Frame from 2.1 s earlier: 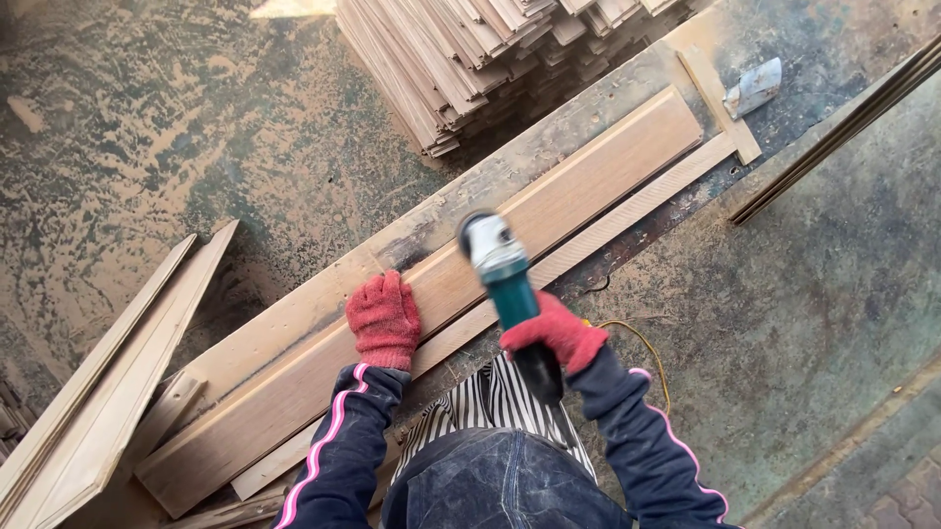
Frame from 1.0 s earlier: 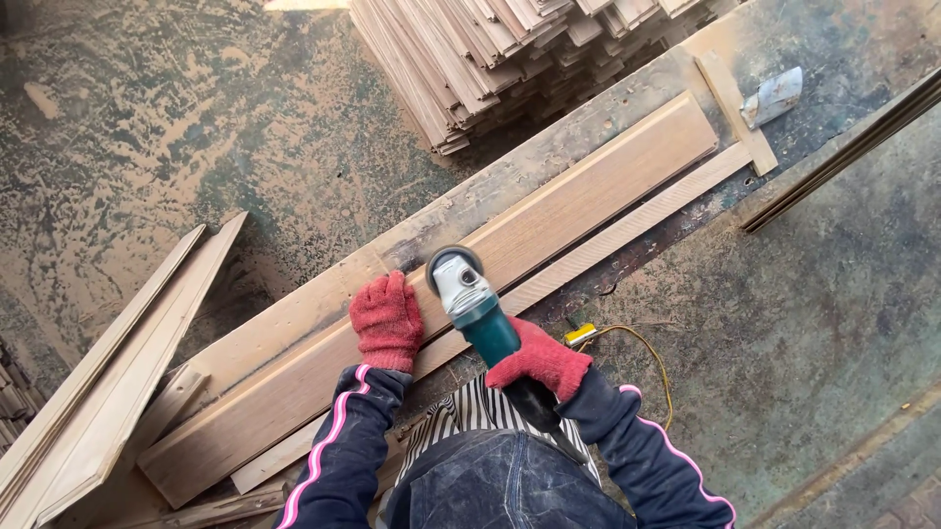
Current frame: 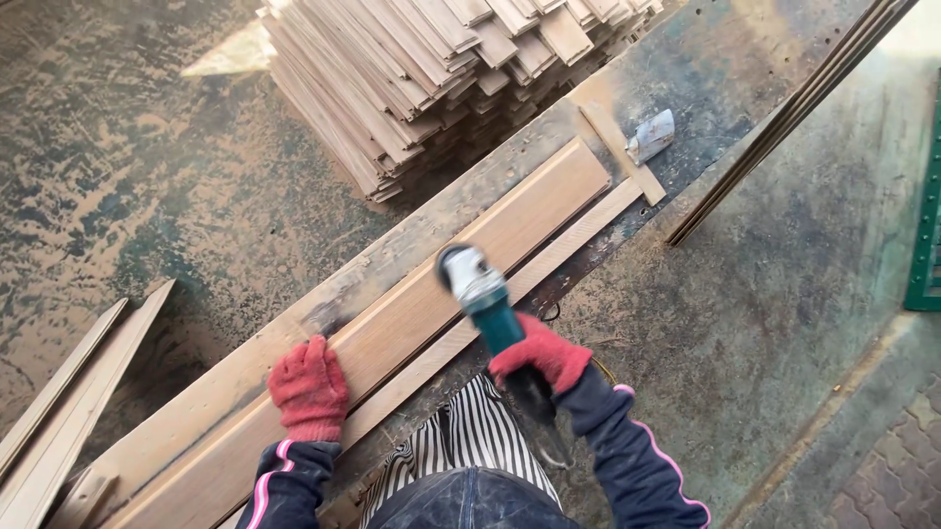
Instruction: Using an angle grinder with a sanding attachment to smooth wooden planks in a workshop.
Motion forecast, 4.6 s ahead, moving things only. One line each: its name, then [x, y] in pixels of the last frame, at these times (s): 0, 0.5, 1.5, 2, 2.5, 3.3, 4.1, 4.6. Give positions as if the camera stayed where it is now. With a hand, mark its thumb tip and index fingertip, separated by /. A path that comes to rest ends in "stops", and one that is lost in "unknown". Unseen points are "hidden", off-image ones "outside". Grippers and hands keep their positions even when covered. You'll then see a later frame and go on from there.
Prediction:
teal angle grinder: [491, 314] [630, 216] [405, 398] [411, 386] [328, 457] [335, 447] [361, 433] [403, 401]
long wooden plank: [368, 345] [372, 343] [374, 327] stops
left hand: [333, 354]/[325, 345] [345, 343]/[336, 330] [410, 426]/[417, 404] [447, 402]/[434, 379] [356, 443]/[349, 424] [372, 446]/[356, 428] [397, 422]/[383, 407] [444, 401]/[428, 380]
right hand: [487, 370]/[482, 327] [616, 258]/[610, 237] [415, 469]/[412, 418] [422, 448]/[416, 416] outside/[324, 492] outside/[373, 488] outside/[387, 484] [417, 493]/[420, 461]

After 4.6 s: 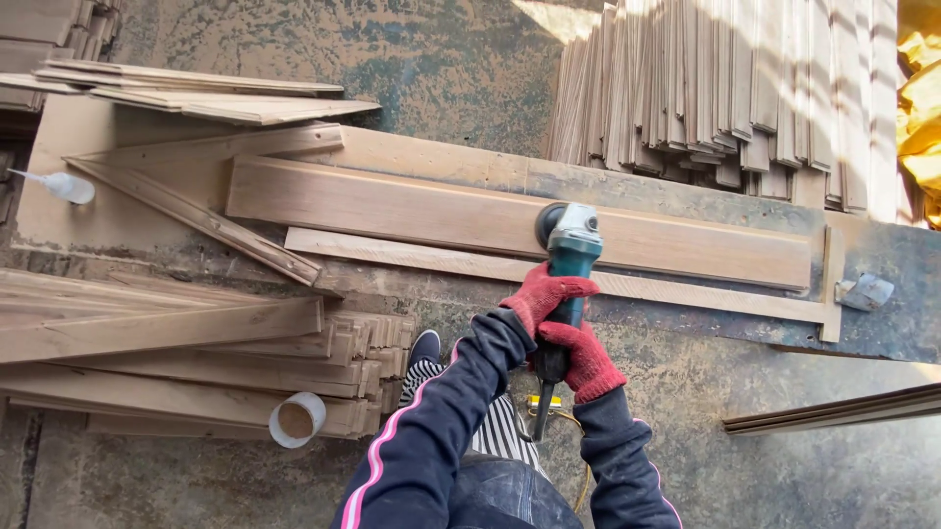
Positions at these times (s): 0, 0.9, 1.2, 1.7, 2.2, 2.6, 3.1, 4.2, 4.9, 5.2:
teal angle grinder: [570, 264] [534, 251] [571, 260] [368, 235] [251, 241] [486, 251] [516, 261] [209, 225] [417, 252] [328, 248]
left hand: [595, 293]/[578, 276] [565, 271]/[545, 258] [582, 284]/[575, 271] [387, 252]/[386, 242] [288, 239]/[286, 244] [510, 275]/[494, 257] [526, 283]/[519, 269] [195, 221]/[239, 234] [396, 273]/[410, 260] [333, 263]/[343, 254]
right hand: [534, 333]/[545, 316] [509, 326]/[520, 308] [544, 331]/[540, 315] [366, 311]/[372, 291] [254, 315]/[279, 293] [455, 327]/[467, 309] [503, 340]/[496, 325] [212, 296]/[242, 286] [424, 333]/[426, 318] [334, 328]/[339, 317]

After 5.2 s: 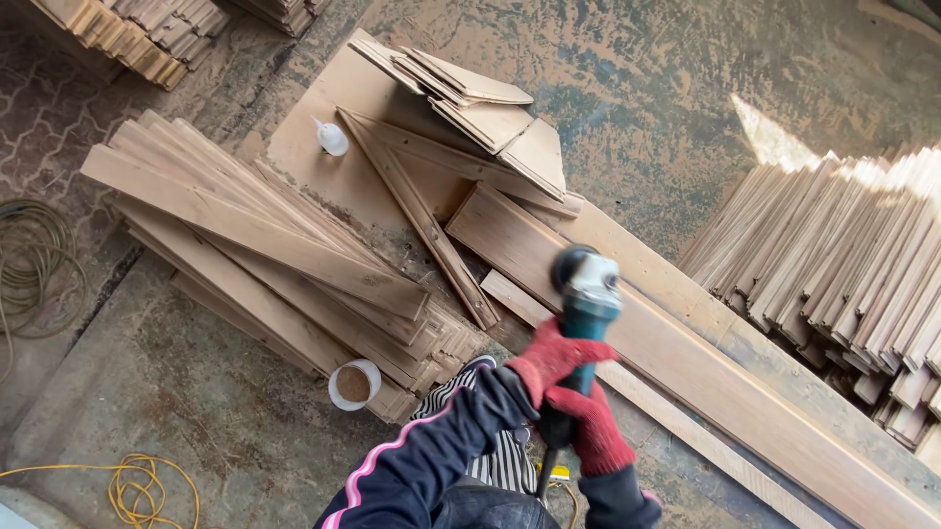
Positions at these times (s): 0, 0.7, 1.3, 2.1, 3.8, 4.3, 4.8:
teal angle grinder: [585, 322] [491, 266] [652, 394] [671, 408] outside outside outside
long wooden plank: [684, 375] [684, 375] [684, 375] [684, 375] outside outside [603, 354]
left hand: [605, 354]/[591, 332] [518, 290]/[509, 276] [668, 432]/[651, 401] [686, 445]/[676, 417] outside outside [606, 380]/[590, 382]
right hand: [555, 396]/[548, 378] [472, 347]/[487, 333] [607, 452]/[591, 436] [622, 464]/[625, 456] outside outside outside

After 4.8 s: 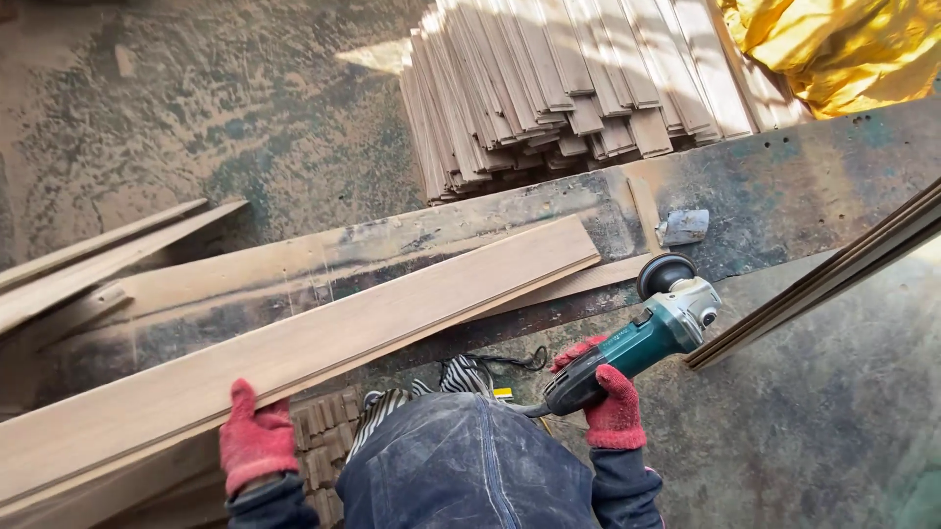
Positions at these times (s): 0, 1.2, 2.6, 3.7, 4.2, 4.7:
teal angle grinder: [644, 344] [601, 338] [497, 341] [381, 341] [257, 363] [134, 400]
long wooden plank: [279, 353] [385, 288] [455, 284] [402, 302] stops
left hand: [229, 388]/[246, 394] [129, 402]/[72, 416] [185, 364]/[132, 364] [383, 364]/[391, 346] [279, 369]/[288, 358] [177, 386]/[186, 380]
right hand: [601, 376]/[591, 341] [569, 379]/[558, 347] [471, 394]/[465, 358] [402, 403]/[403, 386] [274, 432]/[284, 406] [127, 478]/[160, 448]

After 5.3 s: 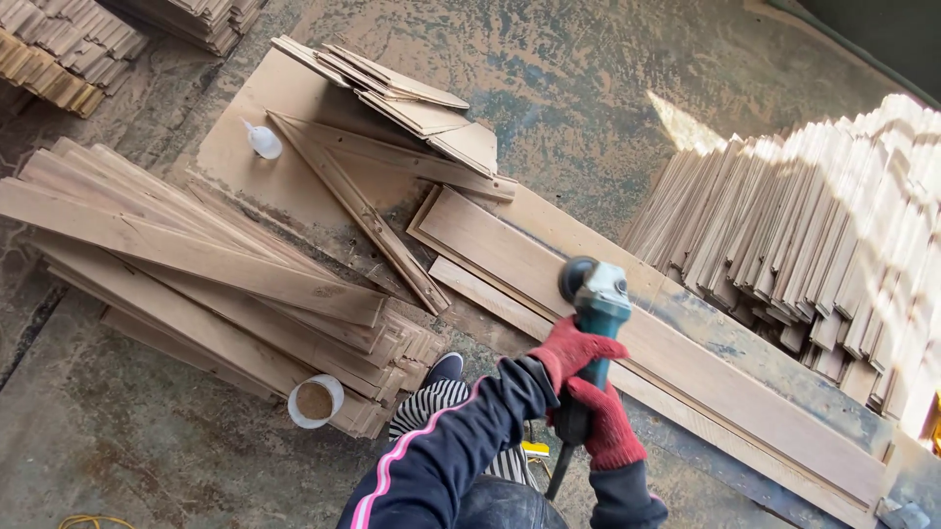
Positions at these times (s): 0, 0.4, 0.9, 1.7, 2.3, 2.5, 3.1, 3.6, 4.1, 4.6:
teal angle grinder: [597, 328] [519, 266] [508, 262] [493, 253] [681, 377] [684, 380] [492, 249] [532, 281] [685, 419] [537, 313]
left hand: [616, 348]/[600, 329] [541, 283]/[524, 272] [530, 275]/[514, 268] [516, 268]/[502, 261] [707, 406]/[684, 385] [711, 412]/[687, 388] [515, 266]/[500, 258] [556, 303]/[540, 290] [707, 456]/[682, 425] [560, 335]/[544, 318]
right hand: [563, 382]/[563, 370] [491, 337]/[501, 323] [489, 330]/[499, 318] [486, 321]/[493, 315] [657, 438]/[641, 424] [656, 438]/[639, 425] [475, 319]/[486, 309] [507, 358]/[518, 343] [645, 470]/[630, 454] [512, 390]/[515, 373]

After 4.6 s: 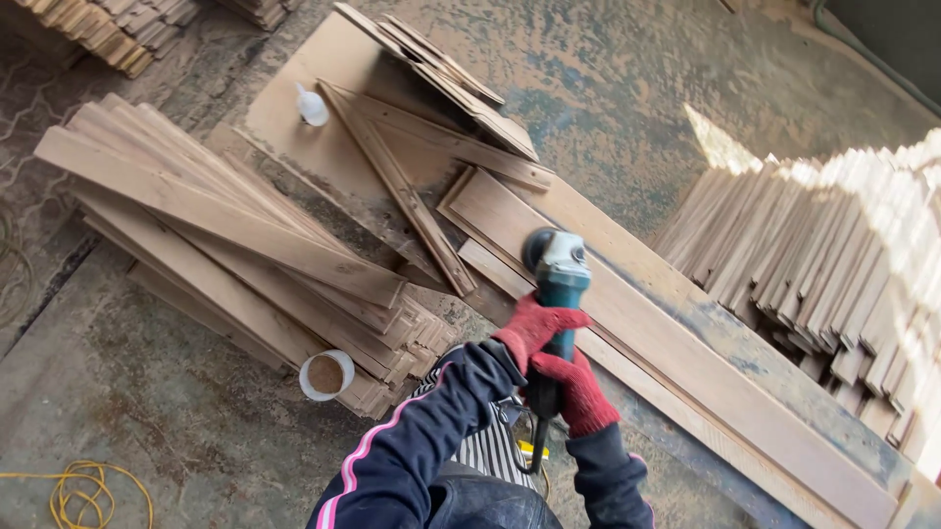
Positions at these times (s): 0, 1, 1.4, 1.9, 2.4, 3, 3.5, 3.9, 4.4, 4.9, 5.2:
teal angle grinder: [560, 295] [651, 378] [566, 310] [466, 246] [456, 234] [479, 237] [583, 327] [644, 384] [506, 259] [513, 280] [502, 270]
left hand: [581, 320]/[565, 304] [669, 410]/[647, 383] [586, 337]/[574, 320] [495, 261]/[483, 253] [494, 251]/[480, 243] [505, 258]/[496, 249] [603, 357]/[592, 339] [661, 415]/[645, 387] [531, 280]/[514, 266] [543, 300]/[528, 286] [534, 292]/[519, 276]
right hand: [530, 366]/[533, 353] [615, 435]/[602, 423] [547, 380]/[539, 366] [455, 323]/[466, 312] [444, 316]/[452, 302] [475, 314]/[469, 300] [565, 403]/[554, 388] [608, 444]/[594, 435] [479, 336]/[483, 322] [483, 358]/[491, 340] [469, 351]/[478, 331]

